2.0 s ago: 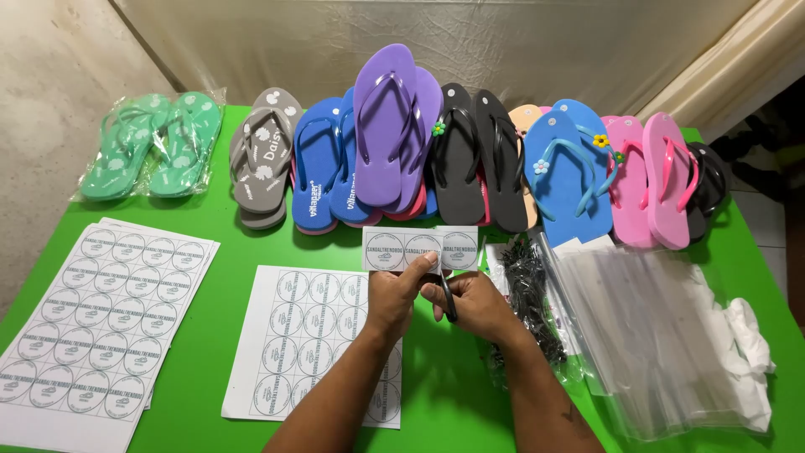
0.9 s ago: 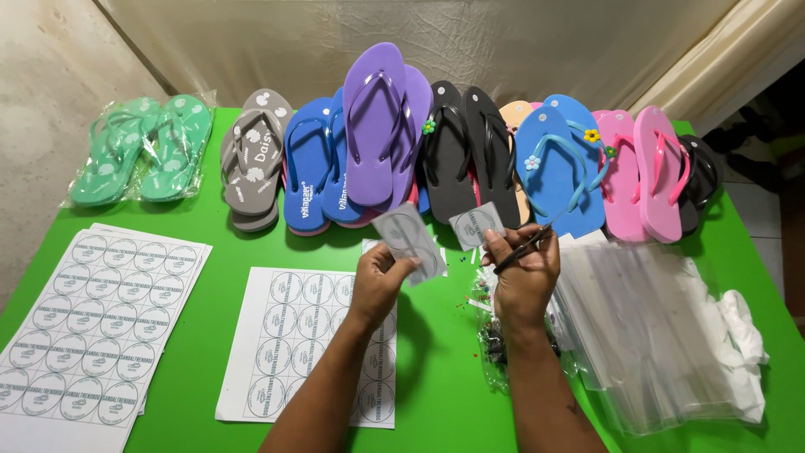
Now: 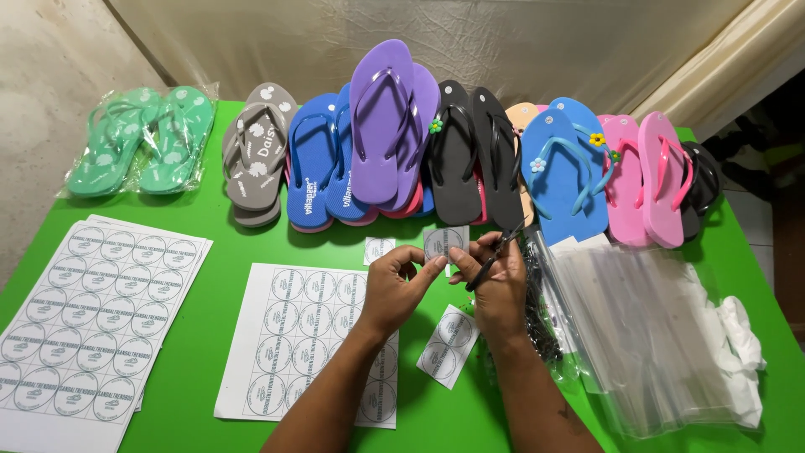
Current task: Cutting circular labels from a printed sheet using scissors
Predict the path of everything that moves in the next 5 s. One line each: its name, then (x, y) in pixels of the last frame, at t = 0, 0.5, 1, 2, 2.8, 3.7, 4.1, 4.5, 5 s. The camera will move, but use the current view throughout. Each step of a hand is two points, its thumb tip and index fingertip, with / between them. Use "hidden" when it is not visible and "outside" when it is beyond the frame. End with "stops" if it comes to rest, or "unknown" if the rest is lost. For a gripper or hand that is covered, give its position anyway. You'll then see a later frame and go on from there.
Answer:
black-handled scissors: (493, 255) (494, 254) (486, 258) (437, 288) (439, 287) (438, 285) stops
square printed label: (445, 244) (439, 248) (432, 248) (411, 233) (417, 236) (416, 236) stops
left hand: (443, 260)/(433, 267) (445, 253)/(441, 257) (441, 252)/(435, 258) (413, 242)/(411, 250) (420, 246)/(416, 255) (419, 245)/(415, 254) stops
right hand: (457, 250)/(481, 242) (456, 248)/(481, 240) (447, 255)/(470, 241) (412, 288)/(420, 318) (414, 285)/(427, 324) stops

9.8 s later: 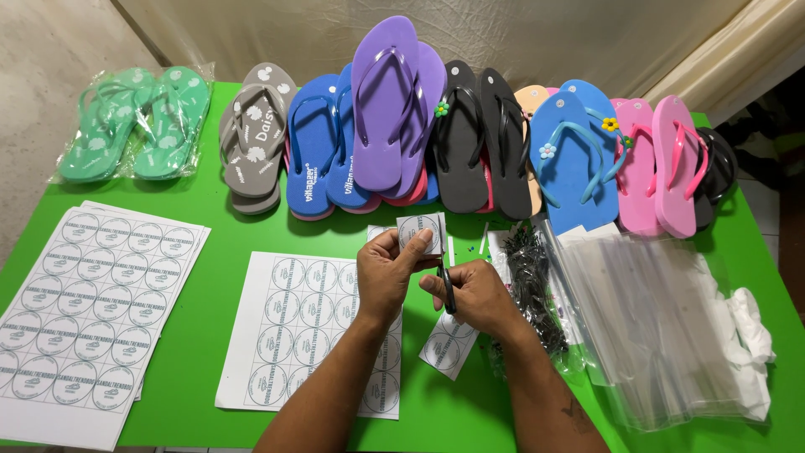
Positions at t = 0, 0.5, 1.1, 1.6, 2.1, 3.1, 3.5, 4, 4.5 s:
black-handled scissors: (444, 271) (444, 269) (447, 269) (446, 268) (450, 265) (471, 249) (504, 240) (507, 241) (482, 246)
printed label strip: (448, 345) (448, 345) (448, 345) (448, 345) (448, 345) (448, 345) (451, 338) (445, 331) (420, 241)
square printed label: (420, 234) (420, 234) (422, 237) (421, 237) (411, 231) (383, 240) (384, 241) (384, 241) hidden
left hand: (425, 234)/(423, 239) (427, 233)/(425, 237) (430, 235)/(427, 239) (429, 235)/(427, 240) (423, 226)/(421, 230) (391, 243)/(363, 221) (456, 320)/(450, 282) (458, 318)/(457, 302) (424, 227)/(409, 225)
right hand: (420, 276)/(437, 309) (420, 276)/(437, 309) (421, 271)/(438, 307) (420, 272)/(438, 307) (425, 264)/(442, 304) (446, 244)/(445, 280) (484, 227)/(462, 255) (488, 226)/(464, 248) (446, 249)/(475, 235)

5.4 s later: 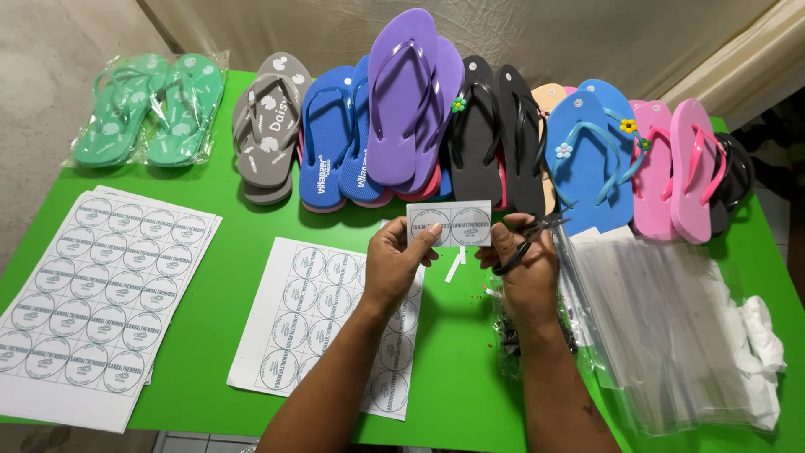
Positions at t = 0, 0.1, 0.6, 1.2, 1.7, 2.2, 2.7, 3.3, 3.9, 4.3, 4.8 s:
black-handled scissors: (522, 242) (497, 247) (451, 281) (453, 277) (452, 276) (451, 273) stops
printed label strip: (449, 224) (433, 212) (434, 213) (442, 221) (442, 221) (439, 219) stops
left hand: (440, 227)/(432, 232) (426, 216)/(422, 222) (426, 217)/(423, 221) (436, 223)/(431, 228) (435, 223)/(431, 227) (432, 222)/(428, 224) stops
right hand: (493, 228)/(502, 223) (473, 240)/(466, 242) (424, 285)/(439, 311) stops

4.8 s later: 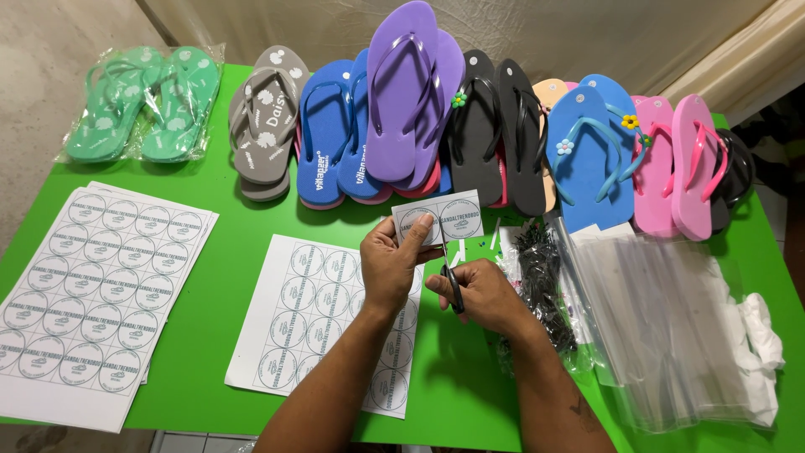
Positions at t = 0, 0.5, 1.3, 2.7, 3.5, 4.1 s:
left hand: (429, 216)/(427, 221) (429, 215)/(425, 221) (433, 218)/(430, 224) (438, 221)/(436, 224) stops

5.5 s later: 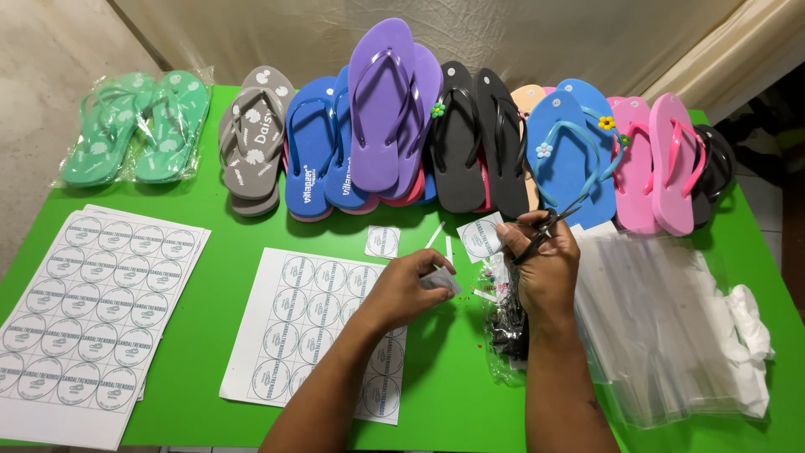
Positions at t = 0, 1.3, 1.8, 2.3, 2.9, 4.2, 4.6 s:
black-handled scissors: (543, 230) (490, 249) (451, 265) (443, 278) stops
printed label strip: (439, 282) (442, 324) stops
square printed label: (482, 237) (434, 233) (412, 222) stops
left hand: (449, 297)/(453, 273) (438, 240)/(432, 247) (413, 228)/(412, 232) (422, 233)/(418, 240) stops
right hand: (500, 225)/(520, 220) (452, 246)/(473, 228) (430, 265)/(430, 292) (417, 281)/(441, 308) (419, 277)/(441, 311) (415, 276)/(448, 314) (417, 277)/(436, 314)

